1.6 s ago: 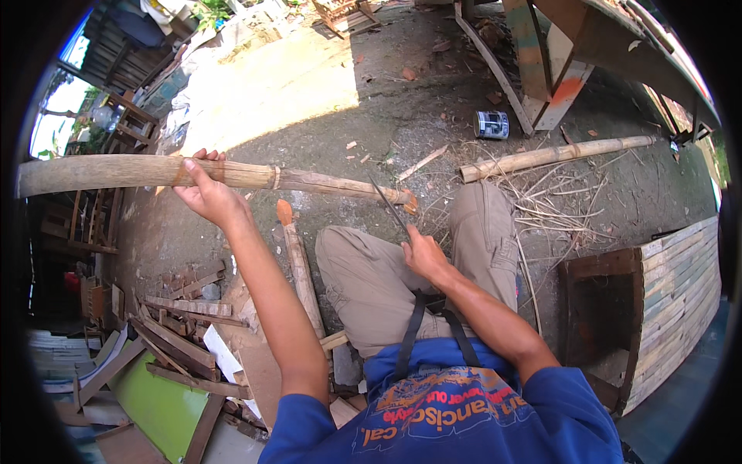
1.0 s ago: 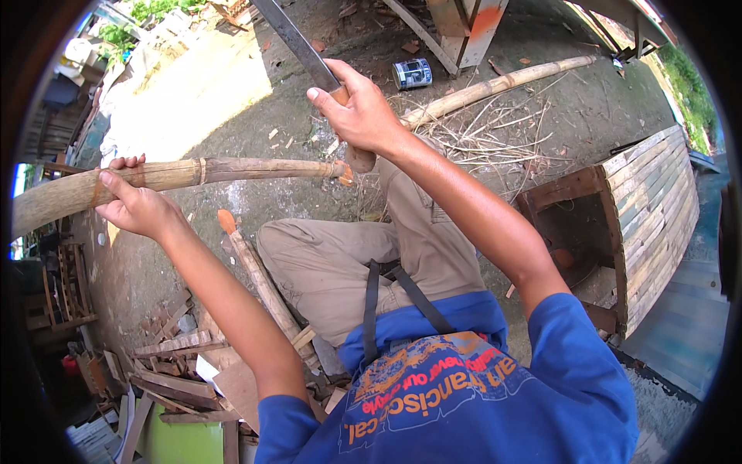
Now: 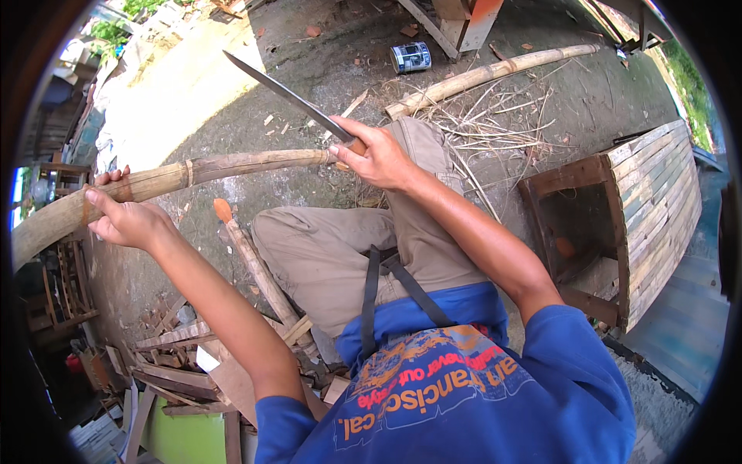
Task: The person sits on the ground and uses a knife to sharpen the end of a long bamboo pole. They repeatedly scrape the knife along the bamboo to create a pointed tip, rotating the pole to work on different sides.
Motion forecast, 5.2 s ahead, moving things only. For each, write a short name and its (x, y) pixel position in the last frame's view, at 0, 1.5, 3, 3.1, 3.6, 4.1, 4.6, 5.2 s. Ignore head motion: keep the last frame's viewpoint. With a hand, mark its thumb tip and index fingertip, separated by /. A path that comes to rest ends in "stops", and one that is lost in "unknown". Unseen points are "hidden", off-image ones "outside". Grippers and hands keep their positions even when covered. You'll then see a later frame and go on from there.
long split bamboo slat: (162, 180) (99, 193) (97, 123) (107, 90) hidden (153, 8) (142, 47) (136, 61)
machete with wooden handle: (311, 111) (233, 190) (337, 162) (343, 157) (347, 160) (344, 170) (339, 181) (337, 182)
left hand: (93, 190)/(97, 191) (91, 194)/(101, 185) (107, 101)/(120, 102) (118, 72)/(131, 73) (107, 46)/(126, 20) (167, 9)/(173, 16) (141, 40)/(150, 41) (130, 51)/(141, 51)
right hand: (336, 152)/(335, 122) (276, 241)/(260, 194) (343, 190)/(349, 165) (351, 187)/(358, 162) (349, 188)/(358, 163) (349, 194)/(355, 169) (343, 204)/(349, 181) (343, 207)/(350, 183)

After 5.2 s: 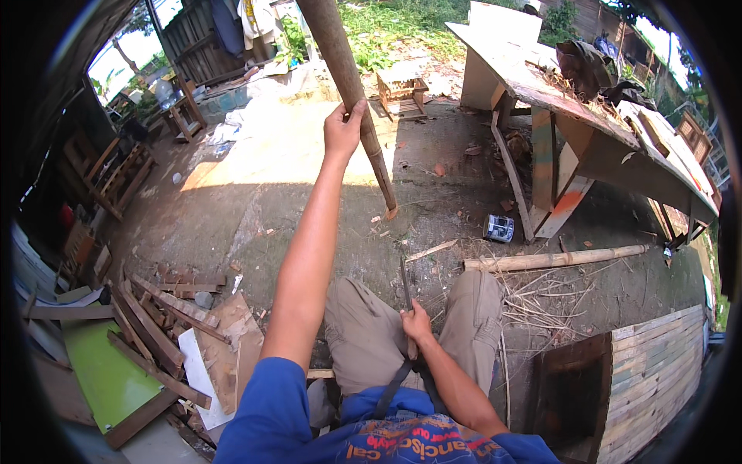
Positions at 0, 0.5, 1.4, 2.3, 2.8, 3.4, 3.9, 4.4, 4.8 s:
long split bamboo slat: (359, 110) (291, 138) (280, 155) (428, 227) (458, 200) (458, 173) (521, 238) (511, 259) (558, 271)
machete with wooden handle: (407, 292) (402, 297) (420, 282) (515, 247) (546, 197) (538, 160) (603, 241) (650, 410) (637, 446)
left hand: (364, 101)/(363, 105) (280, 123)/(287, 128) (233, 134)/(244, 140) (288, 215)/(298, 216) (376, 205)/(366, 209) (412, 166)/(414, 165) (443, 208)/(455, 214) (462, 215)/(465, 223) (522, 204)/(527, 221)
right hand: (402, 312)/(415, 299) (396, 313)/(406, 301) (408, 290)/(411, 295) (526, 228)/(514, 234) (522, 199)/(523, 202) (507, 148)/(515, 151) (573, 244)/(571, 251) (651, 396)/(641, 394) (625, 433)/(625, 435)

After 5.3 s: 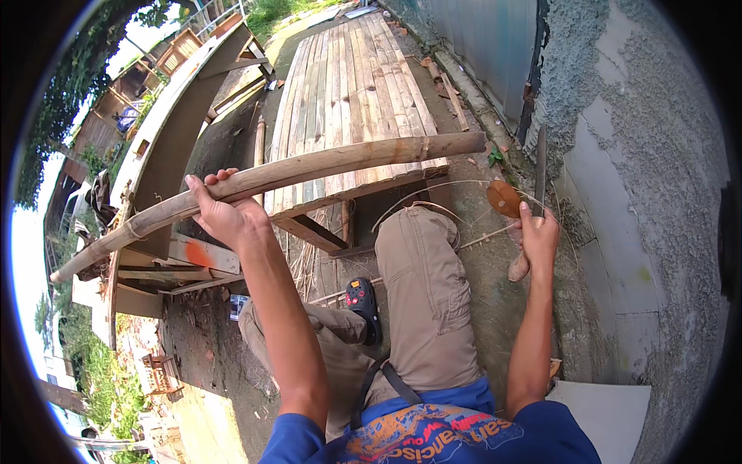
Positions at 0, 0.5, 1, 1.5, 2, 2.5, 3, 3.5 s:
long split bamboo slat: (249, 183) (302, 140) (291, 140) (301, 129) (334, 128) (325, 163) (328, 178) (321, 177)
machete with wooden handle: (539, 195) (545, 277) (541, 200) (561, 194) (529, 213) (498, 195) (477, 193) (470, 193)
left hand: (188, 178)/(198, 181) (276, 127)/(277, 138) (297, 131)/(287, 135) (299, 120)/(291, 124) (349, 119)/(342, 120) (313, 157)/(312, 160) (296, 183)/(298, 199) (443, 160)/(433, 142)
right hand: (523, 203)/(527, 210) (535, 297)/(552, 279) (557, 210)/(544, 214) (562, 214)/(557, 214) (503, 243)/(511, 236) (484, 225)/(500, 209) (466, 218)/(483, 202) (459, 219)/(476, 207)

